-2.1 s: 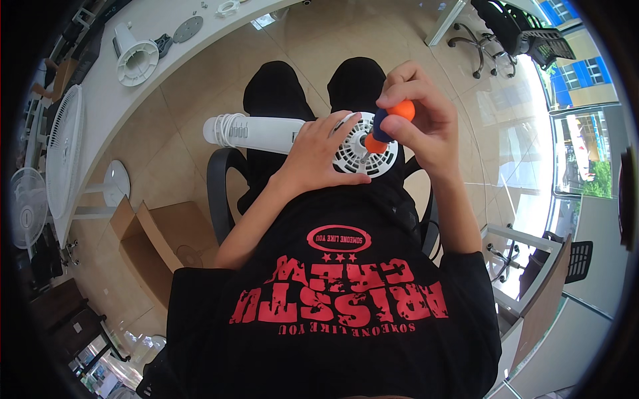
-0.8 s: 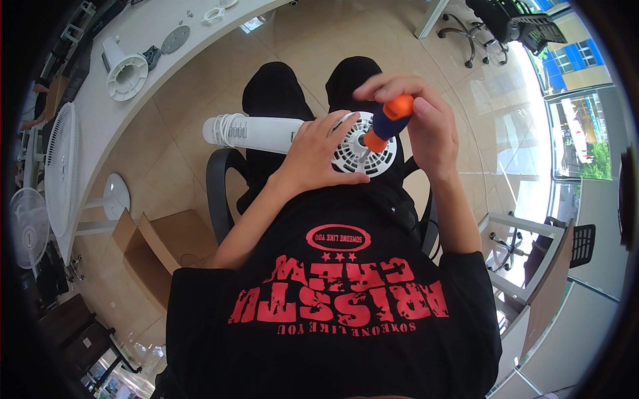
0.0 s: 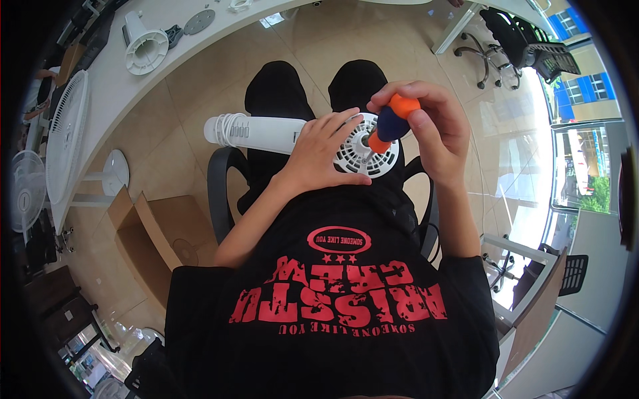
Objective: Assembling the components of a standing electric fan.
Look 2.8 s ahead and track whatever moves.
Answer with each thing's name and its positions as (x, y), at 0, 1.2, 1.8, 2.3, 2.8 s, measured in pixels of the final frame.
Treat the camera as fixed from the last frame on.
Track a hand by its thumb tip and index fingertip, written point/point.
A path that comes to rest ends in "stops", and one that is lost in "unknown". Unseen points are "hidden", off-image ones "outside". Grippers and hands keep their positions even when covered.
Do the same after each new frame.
orange and navy screwdriver: hidden (388, 127) (383, 129) (393, 112) (393, 124)

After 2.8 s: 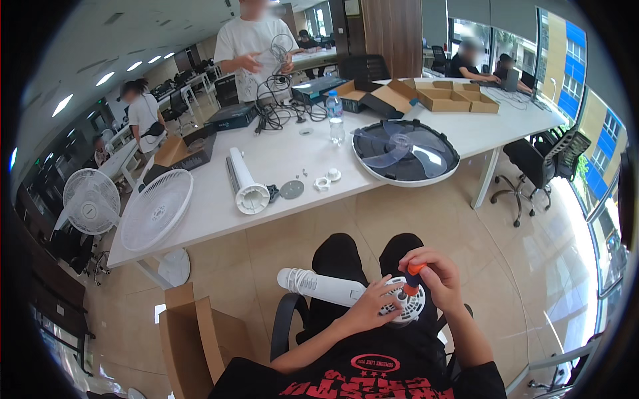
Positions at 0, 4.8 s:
orange and navy screwdriver: (412, 280) (466, 274)
white fan motor head with neck column: (361, 295) (306, 323)
left hand: (398, 313)/(395, 308) (349, 307)/(344, 306)
right hand: (421, 270)/(410, 263) (594, 236)/(582, 231)

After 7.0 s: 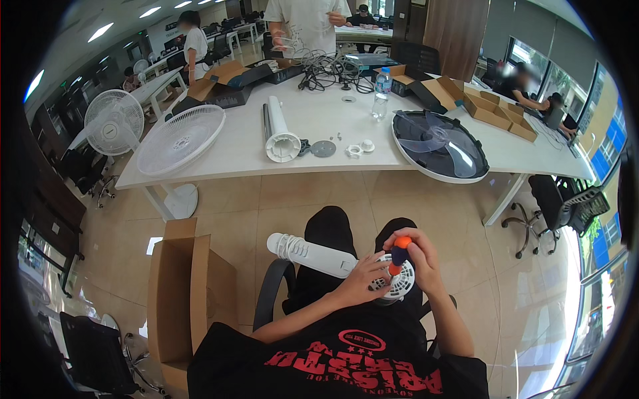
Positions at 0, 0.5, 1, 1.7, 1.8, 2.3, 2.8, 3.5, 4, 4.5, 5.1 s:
orange and navy screwdriver: (397, 259) (397, 264) (395, 265) (393, 265) (392, 264) (393, 263) (393, 265) (398, 263) (395, 263) (431, 254) hidden
left hand: (389, 288)/(385, 281) (389, 290)/(388, 281) (388, 290)/(390, 277) (389, 289)/(388, 281) (389, 289)/(388, 282) (389, 289)/(387, 281) (388, 290)/(385, 283) (388, 291)/(383, 284) (387, 290)/(381, 284) (385, 290)/(381, 284) (359, 254)/(358, 253)
right hand: (400, 249)/(394, 239) (405, 253)/(395, 241) (402, 256)/(392, 246) (390, 259)/(396, 242) (392, 254)/(396, 239) (398, 251)/(395, 239) (394, 255)/(394, 241) (399, 250)/(399, 235) (401, 251)/(399, 236) (448, 236)/(440, 223) (384, 249)/(378, 252)

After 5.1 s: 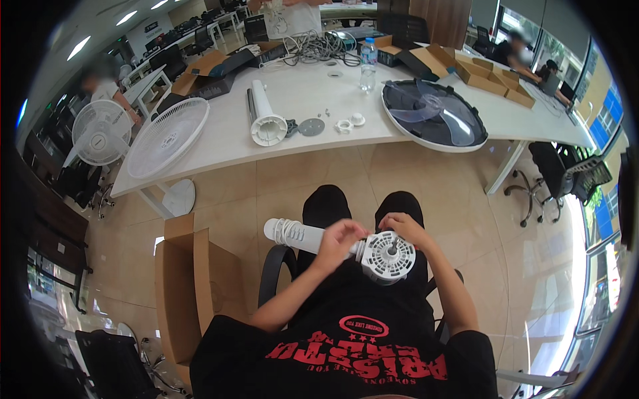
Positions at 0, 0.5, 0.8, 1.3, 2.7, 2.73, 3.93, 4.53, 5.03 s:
orange and navy screwdriver: hidden hidden hidden hidden (450, 231) (449, 233) (423, 233) (412, 237) (412, 235)
left hand: (361, 231)/(360, 229) (327, 125)/(326, 121) (320, 115)/(320, 106) (369, 230)/(366, 228) (398, 265)/(392, 240) (398, 266)/(392, 241) (401, 264)/(394, 241) (395, 263)/(388, 242) (395, 261)/(390, 241)
right hand: (387, 224)/(381, 227) (382, 223)/(375, 229) (381, 223)/(376, 230) (385, 222)/(380, 228) (473, 211)/(468, 210) (471, 212)/(466, 211) (407, 232)/(425, 209) (401, 231)/(409, 208) (407, 228)/(409, 210)

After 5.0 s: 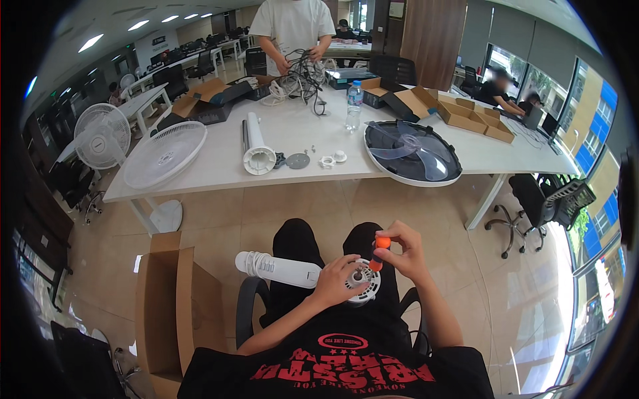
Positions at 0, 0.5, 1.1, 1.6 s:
right hand: (373, 251)/(376, 234) (384, 252)/(381, 237) (389, 237)/(382, 233) (388, 241)/(383, 233)

